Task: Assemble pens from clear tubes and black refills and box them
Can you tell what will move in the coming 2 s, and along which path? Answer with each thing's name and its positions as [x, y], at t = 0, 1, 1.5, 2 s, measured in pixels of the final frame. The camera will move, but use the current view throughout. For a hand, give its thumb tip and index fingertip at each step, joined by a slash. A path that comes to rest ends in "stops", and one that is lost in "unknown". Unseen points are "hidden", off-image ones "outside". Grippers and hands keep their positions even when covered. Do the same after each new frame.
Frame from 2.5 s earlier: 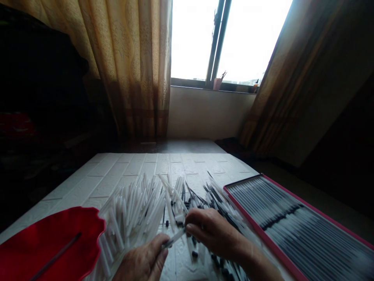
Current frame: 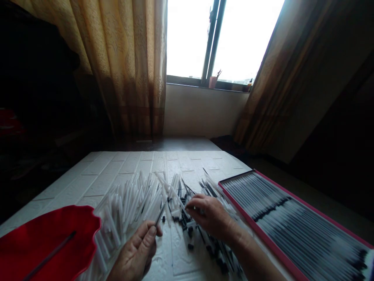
clear pen tube with black refill: [159, 217] [165, 232] [168, 233] [171, 235]
left hand: [155, 228]/[161, 236] [166, 241]/[169, 244] unknown
right hand: [188, 210]/[186, 213] [193, 210]/[186, 204] [185, 208]/[187, 210] [179, 225]/[176, 222]

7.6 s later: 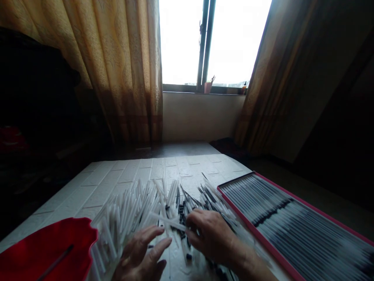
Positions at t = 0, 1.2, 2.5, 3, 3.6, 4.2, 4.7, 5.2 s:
clear pen tube: [170, 222] [159, 233] [162, 242] [163, 244] [165, 247] [166, 246] [166, 244] [169, 248]
small black end plug: hidden [191, 245] [193, 253] [183, 230] [180, 238] [179, 237] [177, 237] [181, 240]
left hand: [159, 256]/[168, 243] [148, 247]/[157, 234] [156, 254]/[161, 241] [157, 256]/[162, 243] [157, 259]/[162, 248] [159, 260]/[163, 249] [160, 260]/[167, 244] [161, 260]/[168, 248]
right hand: [189, 230]/[188, 231] [212, 200]/[207, 202] [192, 262]/[189, 260] [189, 230]/[183, 234] [181, 242]/[180, 235] [180, 242]/[179, 237] [181, 239]/[175, 238] [180, 234]/[187, 252]

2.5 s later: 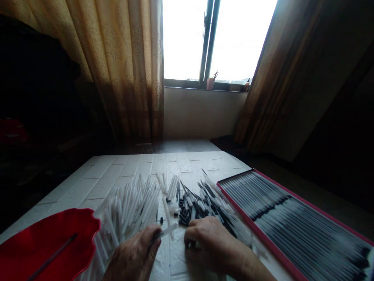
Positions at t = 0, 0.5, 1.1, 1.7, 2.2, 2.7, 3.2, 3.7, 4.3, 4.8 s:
clear pen tube: [164, 233] [165, 235] [167, 237] stops
small black end plug: [192, 244] [183, 222] [181, 229] [180, 228] [178, 228] [181, 231] stops
left hand: [157, 243]/[162, 231] [158, 245]/[163, 233] [158, 248]/[163, 238] [160, 248]/[164, 239] [161, 249]/[168, 235] [162, 249]/[169, 239] [161, 247]/[166, 234] [161, 249]/[167, 237] stops
right hand: [192, 252]/[189, 250] [190, 222]/[183, 226] [182, 233]/[181, 226] [180, 232]/[179, 228] [182, 230]/[176, 230] [180, 226]/[187, 243] [183, 230]/[180, 231] [180, 229]/[180, 237] [180, 227]/[185, 244] [182, 232]/[182, 237]

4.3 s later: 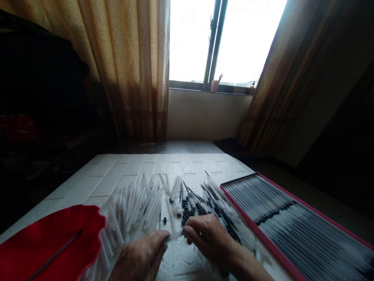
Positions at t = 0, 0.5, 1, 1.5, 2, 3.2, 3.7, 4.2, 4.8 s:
clear pen tube: [173, 237] [173, 236] [173, 236] [174, 237] [175, 237] [156, 226] [175, 248] [170, 248] [175, 242]
left hand: [166, 249]/[171, 238] [166, 248]/[171, 236] [165, 246]/[171, 236] [163, 247]/[172, 237] [164, 244]/[167, 244] [159, 229]/[158, 242] [171, 260]/[178, 257] [166, 256]/[173, 248] [168, 251]/[174, 245]
right hand: [184, 227]/[188, 244] [185, 232]/[185, 237] [188, 235]/[184, 234] [183, 235]/[186, 246] [187, 229]/[191, 245] [196, 220]/[193, 225] [204, 243]/[194, 240] [202, 241]/[197, 239] [193, 241]/[186, 238]

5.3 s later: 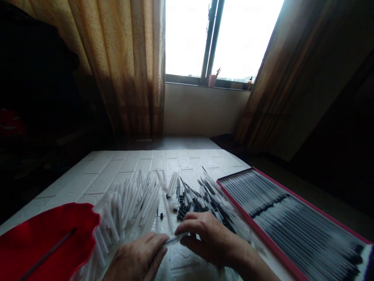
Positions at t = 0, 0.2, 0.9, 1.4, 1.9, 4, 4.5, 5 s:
clear pen tube: [173, 239] [173, 237] [171, 238] [170, 239] [172, 240] [308, 208] hidden hidden
right hand: [183, 243]/[175, 239] [182, 240]/[174, 229] [179, 234]/[184, 253] [179, 237]/[184, 256] [179, 237]/[183, 257] [303, 208]/[290, 201] [304, 209]/[292, 207] [239, 201]/[230, 198]

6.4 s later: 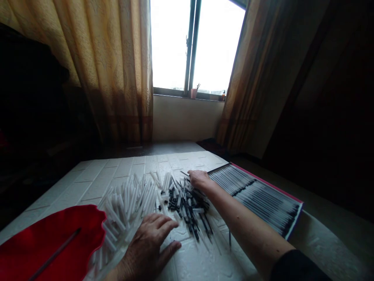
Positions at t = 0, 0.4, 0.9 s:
left hand: [176, 240]/[179, 227] [170, 240]/[172, 245] [172, 239]/[175, 241]
right hand: [188, 180]/[189, 176] [195, 173]/[195, 170] [196, 182]/[195, 178]

